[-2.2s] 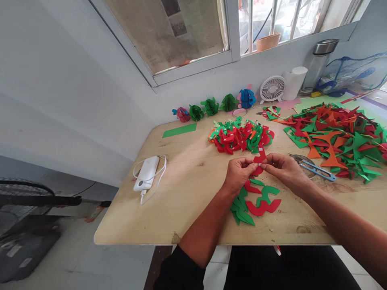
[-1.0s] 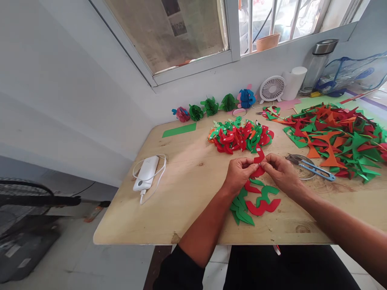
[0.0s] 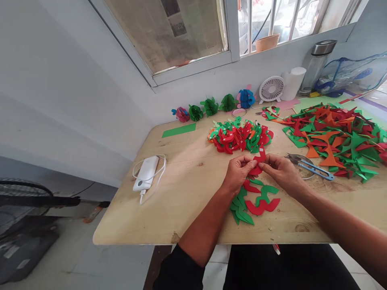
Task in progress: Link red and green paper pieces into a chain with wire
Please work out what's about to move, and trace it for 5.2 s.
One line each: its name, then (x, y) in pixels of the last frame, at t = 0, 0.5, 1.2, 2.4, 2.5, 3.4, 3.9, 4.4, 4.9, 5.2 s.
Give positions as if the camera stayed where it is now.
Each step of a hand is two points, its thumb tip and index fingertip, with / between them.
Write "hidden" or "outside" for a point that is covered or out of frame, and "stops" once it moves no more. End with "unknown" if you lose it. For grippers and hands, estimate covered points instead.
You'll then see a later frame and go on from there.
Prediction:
thread snips with blue handle: (311, 166) (311, 166) (311, 166) (311, 166) (311, 166) (311, 166) (304, 164) (312, 159) (325, 156) (323, 154)
left hand: (260, 160)/(256, 166) (260, 160)/(256, 166) (260, 162)/(258, 167) (269, 172)/(263, 172) (268, 172)/(262, 172) (263, 168)/(256, 165) (262, 169)/(256, 165) (262, 168)/(255, 166) (264, 171)/(258, 169) (268, 175)/(265, 175)
right hand: (258, 164)/(259, 168) (258, 160)/(259, 166) (259, 162)/(260, 169) (262, 163)/(265, 169) (262, 163)/(264, 169) (295, 151)/(294, 151) (297, 165)/(299, 161) (302, 159)/(303, 155) (316, 151)/(314, 153) (310, 153)/(311, 153)

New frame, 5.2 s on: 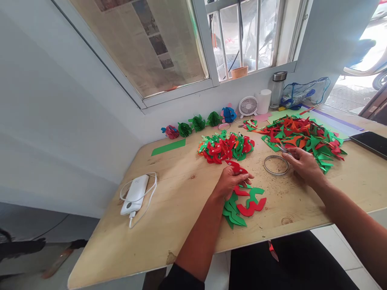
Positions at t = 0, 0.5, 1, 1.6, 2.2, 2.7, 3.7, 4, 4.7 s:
red paper cutout: (237, 168) (240, 169) (238, 169) (233, 166) (251, 177) (252, 180) (242, 173) (242, 174) (237, 173)
thread snips with blue handle: (289, 152) (288, 157) (286, 157) (271, 148) (263, 153) (269, 152) (275, 147) (274, 148) (275, 144)
thin ring-shaped tape roll: (276, 165) (276, 165) (277, 167) (262, 165) (252, 165) (257, 164) (255, 157) (255, 158) (250, 161)
left hand: (251, 176)/(250, 177) (251, 173)/(251, 173) (250, 173)/(250, 170) (245, 166)/(246, 164) (260, 182)/(261, 177) (263, 184)/(265, 182) (256, 174)/(254, 176) (254, 175)/(253, 176) (248, 170)/(248, 163)
right hand: (282, 153)/(284, 154) (285, 162)/(287, 160) (285, 163)/(286, 162) (263, 155)/(265, 156) (254, 156)/(257, 158) (256, 155)/(259, 159) (259, 155)/(256, 157) (258, 156)/(258, 160) (261, 154)/(263, 159)

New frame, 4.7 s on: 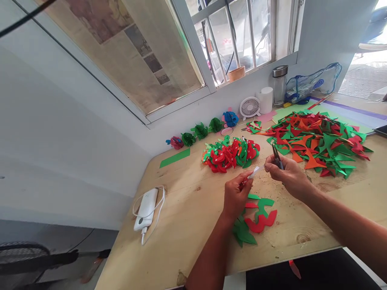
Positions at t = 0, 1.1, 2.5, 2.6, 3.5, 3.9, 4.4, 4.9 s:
thread snips with blue handle: (277, 157) (266, 169) (262, 167) (263, 167) (262, 169) (262, 168) (263, 171) (263, 171)
right hand: (265, 164)/(268, 168) (261, 164)/(258, 177) (259, 167)/(260, 178) (258, 168)/(260, 179) (258, 170)/(263, 181) (257, 171)/(266, 180) (256, 174)/(264, 183) (256, 175)/(264, 184)

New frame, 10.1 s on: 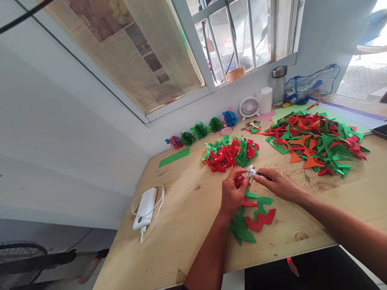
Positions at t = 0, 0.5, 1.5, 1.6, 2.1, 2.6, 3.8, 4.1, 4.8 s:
red paper cutout: (239, 180) (239, 181) (241, 184) (240, 184) (234, 179) (237, 179) (232, 175) stops
thread snips with blue handle: (262, 175) (262, 174) (266, 168) (266, 168) (285, 159) (303, 168) (256, 178) stops
thin ring-shaped tape roll: (248, 178) (248, 178) (255, 181) (257, 182) (268, 166) (289, 163) (289, 167) stops
left hand: (250, 179)/(248, 172) (250, 179)/(248, 173) (254, 183)/(252, 176) (253, 183)/(252, 176) (243, 176)/(242, 170) (245, 177)/(247, 172) (242, 175)/(244, 175) stops
right hand: (253, 177)/(259, 186) (254, 176)/(261, 185) (258, 174)/(261, 176) (259, 176)/(261, 178) (275, 165)/(280, 167) (299, 171)/(293, 165) (260, 180)/(257, 179) (260, 182)/(257, 180) (260, 183)/(257, 181)

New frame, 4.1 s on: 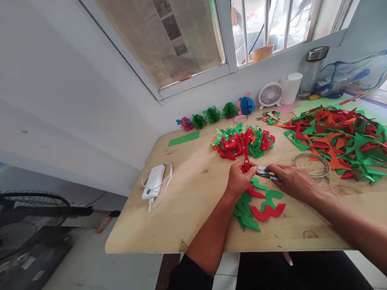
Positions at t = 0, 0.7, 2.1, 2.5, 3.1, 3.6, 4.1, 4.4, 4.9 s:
thread snips with blue handle: (268, 174) (267, 174) (265, 178) (265, 181) (266, 181) (266, 182) (279, 175) (313, 176) (324, 174)
left hand: (258, 168)/(258, 169) (256, 166)/(254, 162) (250, 167)/(250, 155) (252, 168)/(255, 156) (259, 174)/(262, 159) (257, 171)/(259, 156) (253, 168)/(251, 153) (258, 171)/(257, 156) (260, 170)/(257, 156)
right hand: (272, 176)/(269, 174) (272, 177)/(268, 175) (271, 180)/(268, 177) (269, 183)/(268, 181) (271, 184)/(268, 182) (270, 183)/(268, 182) (280, 178)/(282, 177) (310, 177)/(313, 175) (320, 177)/(324, 172)

